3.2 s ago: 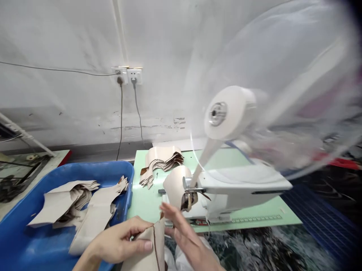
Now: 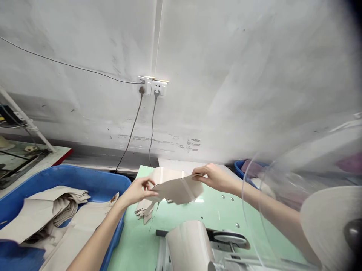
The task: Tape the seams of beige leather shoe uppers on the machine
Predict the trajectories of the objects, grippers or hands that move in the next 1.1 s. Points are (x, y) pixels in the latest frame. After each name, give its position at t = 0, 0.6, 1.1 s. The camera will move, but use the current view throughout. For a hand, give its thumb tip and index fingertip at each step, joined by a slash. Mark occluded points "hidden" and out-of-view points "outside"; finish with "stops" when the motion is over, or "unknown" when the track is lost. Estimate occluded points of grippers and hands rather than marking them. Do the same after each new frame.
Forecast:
beige leather shoe upper: (178, 190) (196, 180) (172, 176)
left hand: (159, 195)/(155, 189) (146, 208)/(151, 201) (144, 198)/(148, 185)
right hand: (194, 176)/(193, 183) (195, 164)/(196, 172) (194, 153)/(192, 154)

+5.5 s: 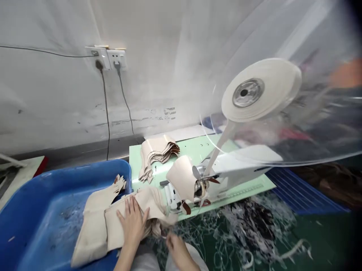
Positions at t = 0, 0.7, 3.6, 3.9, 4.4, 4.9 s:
beige leather shoe upper: (182, 178) (182, 178) (174, 149) (172, 149) (167, 155) (173, 151)
beige leather shoe upper: (139, 211) (145, 207) (188, 175) stops
stack of untaped beige shoe uppers: (137, 219) (149, 199) stops
left hand: (145, 207)/(136, 196) (140, 204)/(138, 205) (180, 132)/(171, 137) (179, 132)/(175, 139) (172, 141)/(167, 147) (159, 164)/(160, 166)
right hand: (167, 242)/(166, 243) (160, 217)/(150, 203) (195, 151)/(189, 149) (187, 159)/(184, 157) (180, 146)/(172, 141) (188, 131)/(188, 132)

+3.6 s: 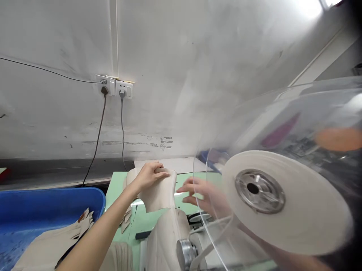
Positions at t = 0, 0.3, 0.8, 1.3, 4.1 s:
beige leather shoe upper: (159, 192) (157, 192) (150, 198) (158, 191) hidden
stack of taped beige shoe uppers: (133, 184) (133, 184) (133, 184) (133, 184) (152, 190)
left hand: (169, 173)/(159, 176) (168, 173)/(162, 180) (159, 182)/(152, 189) (138, 208)/(139, 208) (140, 195)/(140, 197)
right hand: (183, 203)/(176, 198) (172, 210)/(170, 206) (168, 189)/(160, 180) (179, 172)/(179, 173) (160, 189)/(159, 187)

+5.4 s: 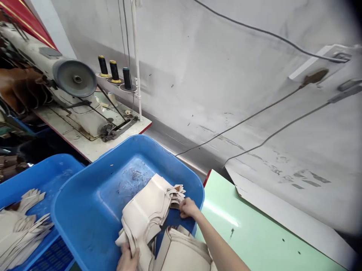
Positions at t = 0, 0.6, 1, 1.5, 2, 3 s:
stack of taped beige shoe uppers: (148, 215) (146, 212) (145, 204) (147, 201) (147, 199) (146, 210)
left hand: (131, 245)/(127, 242) (141, 202)/(134, 193) (171, 189)/(173, 188) (171, 190)/(171, 192) (168, 190)/(170, 192) (129, 215)/(127, 215)
right hand: (176, 198)/(177, 198) (175, 194)/(175, 195) (175, 191)/(174, 192) (178, 190)/(174, 185) unknown

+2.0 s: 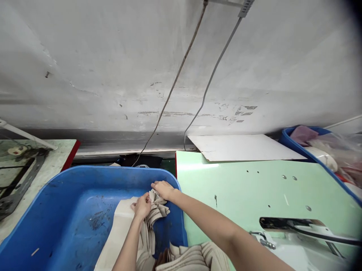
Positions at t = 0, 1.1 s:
stack of taped beige shoe uppers: (130, 232) (135, 245)
left hand: (150, 200)/(153, 199) (117, 270)/(119, 264)

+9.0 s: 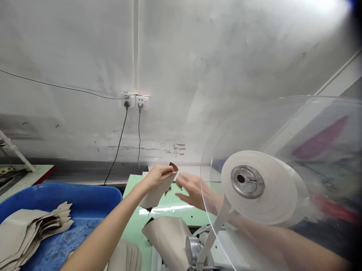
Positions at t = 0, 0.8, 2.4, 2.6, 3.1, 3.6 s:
beige leather shoe upper: (158, 189) (158, 193) (145, 204) (145, 202) (149, 197) (136, 208)
left hand: (175, 171)/(173, 178) (127, 188)/(127, 191) (129, 211)/(133, 207) (120, 213)/(122, 209) (124, 208)/(125, 206) (128, 212)/(129, 212)
right hand: (179, 191)/(177, 185) (177, 179)/(180, 183) (138, 217)/(141, 211) (130, 205)/(136, 199) (142, 196)/(142, 198) (138, 208)/(140, 209)

